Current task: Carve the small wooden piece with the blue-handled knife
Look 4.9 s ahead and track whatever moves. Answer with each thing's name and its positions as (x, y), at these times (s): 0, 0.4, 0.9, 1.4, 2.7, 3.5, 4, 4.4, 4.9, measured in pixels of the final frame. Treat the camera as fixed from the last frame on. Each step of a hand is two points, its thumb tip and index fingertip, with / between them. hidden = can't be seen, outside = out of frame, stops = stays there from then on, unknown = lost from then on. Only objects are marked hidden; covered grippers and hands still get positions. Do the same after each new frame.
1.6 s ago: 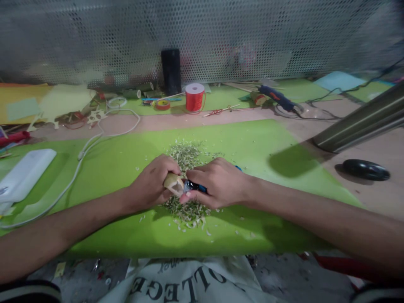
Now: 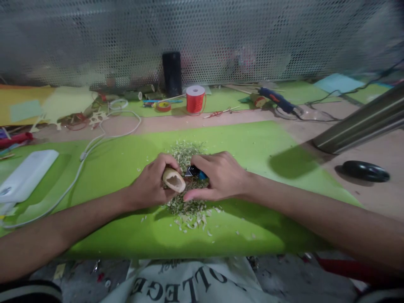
small hollow wooden piece: (174, 180) (171, 174) (169, 183) (171, 193) (169, 192) (168, 199) (169, 193) (171, 195) (170, 196)
blue-handled utility knife: (198, 173) (197, 163) (195, 188) (193, 192) (193, 188) (192, 196) (192, 190) stops
left hand: (185, 186)/(177, 171) (182, 178)/(179, 166) (188, 199)/(179, 176) (194, 203)/(181, 186) (196, 209)/(180, 187) (194, 210)/(180, 192) (196, 206)/(179, 185) (198, 211)/(179, 187) (193, 202)/(181, 188)
right hand: (182, 200)/(194, 173) (191, 168)/(190, 163) (192, 192)/(192, 186) (190, 197)/(187, 186) (187, 193)/(188, 182) (186, 201)/(185, 187) (186, 196)/(187, 184) stops

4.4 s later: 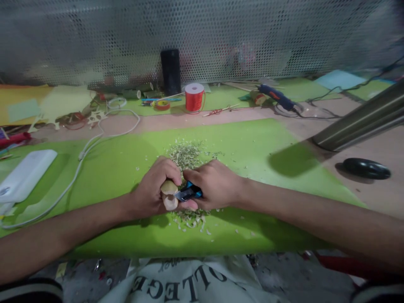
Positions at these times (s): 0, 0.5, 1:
left hand: (197, 210)/(178, 186) (192, 201)/(180, 187) (193, 203)/(178, 182)

